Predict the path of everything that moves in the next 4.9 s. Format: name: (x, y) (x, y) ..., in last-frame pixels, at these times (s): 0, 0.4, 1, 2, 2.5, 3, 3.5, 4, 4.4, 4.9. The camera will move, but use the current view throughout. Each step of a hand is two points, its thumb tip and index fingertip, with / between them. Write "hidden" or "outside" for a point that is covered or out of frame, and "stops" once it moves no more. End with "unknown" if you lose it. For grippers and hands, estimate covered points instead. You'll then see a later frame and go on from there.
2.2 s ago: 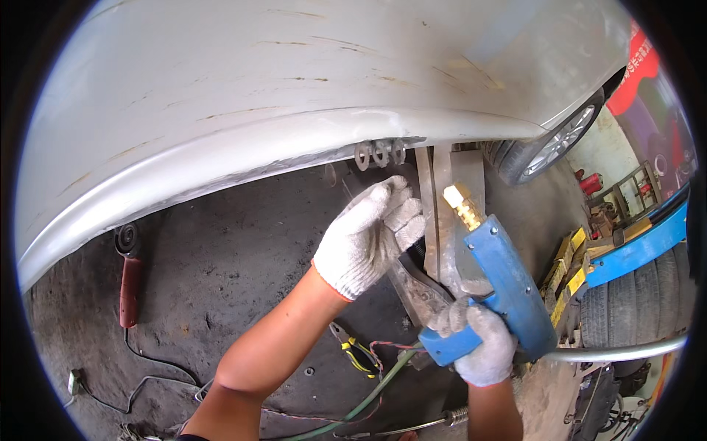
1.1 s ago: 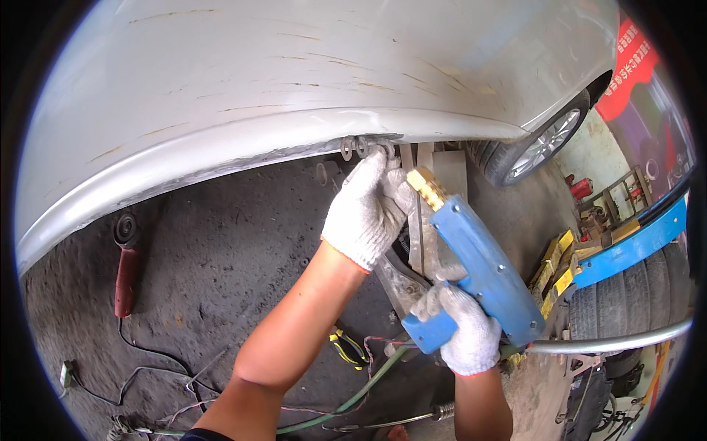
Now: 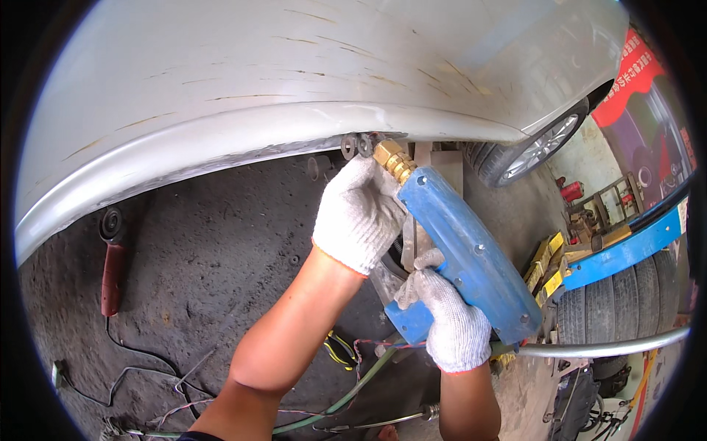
blue stud welding gun: (464, 248) (469, 245) (487, 299) (312, 230) stops
steel slide hammer puller: (393, 420) (393, 420) (393, 420) (393, 420) (379, 422) (385, 418) (381, 416) (381, 417) (382, 417) (387, 394)
thin L-shaped metal rod: (194, 368) (194, 368) (194, 368) (194, 368) (194, 368) (191, 358) (283, 144) (319, 141) (297, 140) (315, 148)
left hand: (365, 153)/(385, 146) (370, 155)/(387, 151) (329, 341)/(329, 349) (239, 419)/(237, 410) outside/(294, 438) (167, 368)/(167, 366) (192, 184)/(191, 180) (227, 167)/(234, 168) (199, 157)/(214, 160) (240, 144)/(258, 168)
right hand: (418, 278)/(418, 259) (421, 282)/(420, 263) (484, 333)/(464, 318) (366, 399)/(368, 385) (415, 432)/(411, 415) (409, 418)/(411, 407) (398, 419)/(399, 415) (396, 419)/(397, 415) (395, 420)/(397, 417) (400, 401)/(405, 402)

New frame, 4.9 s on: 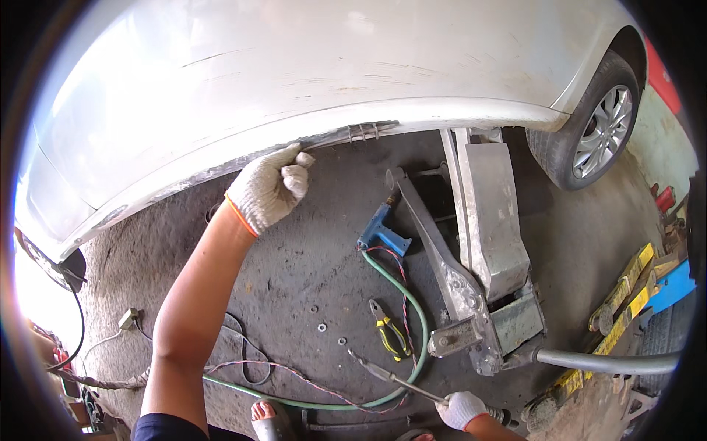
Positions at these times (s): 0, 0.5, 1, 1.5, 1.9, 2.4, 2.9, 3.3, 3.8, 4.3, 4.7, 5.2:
steel slide hammer puller: (429, 395) (395, 288) (386, 289) (377, 274) (378, 276) (379, 277) (379, 280) (375, 279) (374, 280) (369, 277) (368, 275) (361, 280)
left hand: (293, 143)/(302, 154) (341, 349)/(332, 312) (408, 403)/(407, 398) (407, 390)/(400, 390) (413, 392)/(405, 389) (412, 384)/(407, 381) (405, 389)/(400, 384) (402, 387)/(393, 382) (410, 385)/(400, 377) (394, 386)/(388, 387) (388, 382)/(384, 377) (383, 385)/(378, 372)
right hand: (438, 403)/(445, 408) (371, 318)/(381, 341) (368, 321)/(375, 336) (374, 296)/(382, 307) (366, 317)/(376, 322) (370, 365)/(372, 346) (361, 345)/(364, 331) (358, 356)/(362, 336) (360, 356)/(369, 344) (352, 331)/(358, 311) (352, 351)/(360, 331) (347, 355)/(357, 336)

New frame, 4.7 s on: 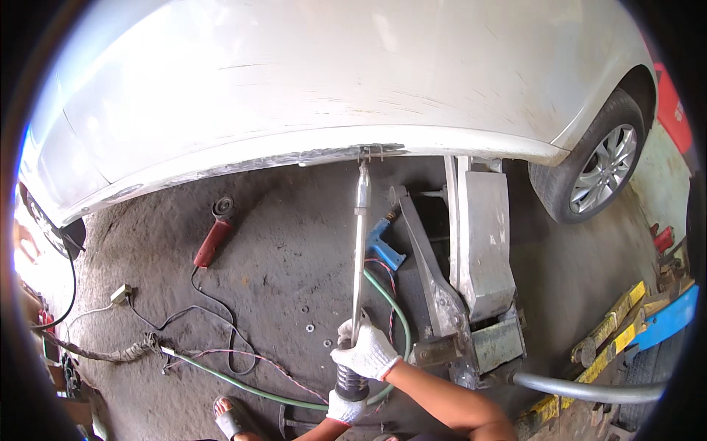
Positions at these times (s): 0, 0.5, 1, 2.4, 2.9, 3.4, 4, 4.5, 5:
steel slide hammer puller: (358, 284) (350, 287) (358, 289) (389, 274) (370, 288) (364, 279) (344, 316) (326, 361) (313, 375)
left hand: (365, 388)/(363, 383) (360, 390)/(357, 377) (365, 402)/(365, 397) (373, 385)/(371, 375) (388, 390)/(387, 382) (383, 398)/(377, 396) (362, 424)/(358, 419) outside outside
right hand: (334, 352)/(344, 334) (329, 355)/(340, 339) (333, 361)/(345, 346) (363, 352)/(371, 343) (360, 367)/(367, 343) (352, 327)/(355, 313) (339, 388)/(347, 371) (314, 410)/(315, 402) (370, 405)/(372, 403)

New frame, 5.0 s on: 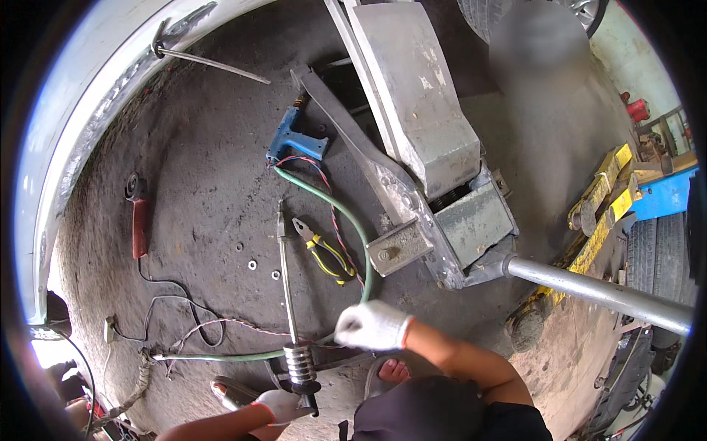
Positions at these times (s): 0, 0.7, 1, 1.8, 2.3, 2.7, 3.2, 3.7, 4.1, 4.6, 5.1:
steel slide hammer puller: (289, 309) (277, 300) (277, 300) (277, 300) (277, 300) (277, 300) (277, 300) (277, 300) (281, 299) (282, 308) (292, 302)
thin L-shaped metal rod: (210, 63) (214, 56) (206, 43) (270, 194) stops
left hand: (312, 415)/(295, 409) (221, 47)/(235, 52) (187, 28)/(212, 15) (189, 87)/(216, 101) (258, 276)/(257, 262) (269, 279)/(270, 266) (213, 246)/(226, 259) (218, 278)/(221, 274) (225, 276)/(226, 277) (224, 278)/(224, 278) (233, 268)/(233, 269)
right hand: (342, 338)/(346, 332) (362, 326)/(364, 318) (371, 319)/(374, 311) (351, 279)/(354, 274) (188, 43)/(213, 54) (229, 22)/(214, 40) (189, 205)/(206, 213) (221, 295)/(226, 292) (279, 292)/(281, 284) (281, 283)/(282, 276) (288, 305)/(294, 317)

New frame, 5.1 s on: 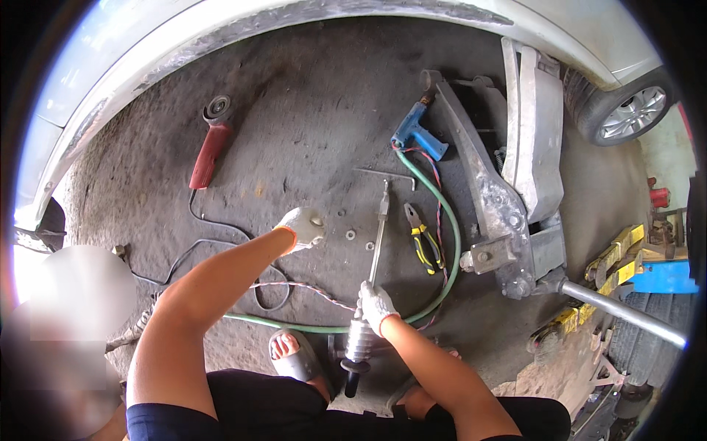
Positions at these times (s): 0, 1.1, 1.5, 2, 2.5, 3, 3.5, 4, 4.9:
steel slide hammer puller: (371, 281) (459, 313) stops
small metal washer: hidden hidden hidden hidden hidden hidden hidden (310, 241) (322, 218)
left hand: (321, 233)/(317, 234) (318, 216)/(316, 215) (277, 254)/(277, 252) (257, 275)/(252, 271) (263, 279)/(262, 273) (275, 272)/(274, 267) (290, 276)/(292, 270) (301, 248)/(304, 246) (313, 231)/(319, 217)
right hand: (362, 284)/(359, 296) (432, 273)/(442, 278) (444, 133)/(444, 133) (435, 128)/(435, 130) (436, 136)/(429, 132) (438, 136)/(435, 135) (363, 221)/(360, 216) (324, 249)/(332, 228) (340, 229)/(341, 216)

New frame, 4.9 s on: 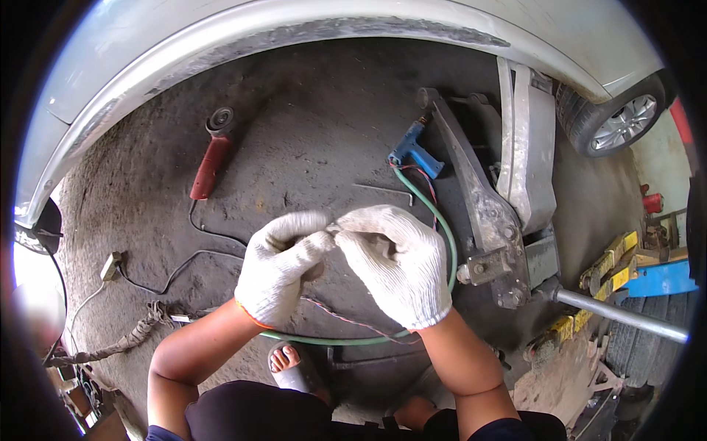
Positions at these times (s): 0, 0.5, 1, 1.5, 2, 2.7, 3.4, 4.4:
blue stud welding gun: (410, 148) (411, 147) (406, 147) (479, 167) (505, 181) (466, 184) (544, 158) (552, 153)
small metal washer: (331, 228) (296, 239) (176, 339) (415, 115) (471, 90) (455, 78) (502, 59) (495, 53)
left hand: (322, 240)/(327, 228) (290, 240)/(281, 254) (169, 342)/(168, 345) (412, 118)/(412, 126) (468, 97)/(486, 105) (450, 75)/(461, 85) (493, 57)/(503, 60) (490, 51)/(500, 53)
right hand: (349, 238)/(351, 226) (428, 181)/(439, 173) (413, 158)/(423, 143) (484, 163)/(467, 156) (492, 199)/(478, 177) (447, 195)/(452, 182) (524, 156)/(522, 150) (525, 145)/(530, 139)

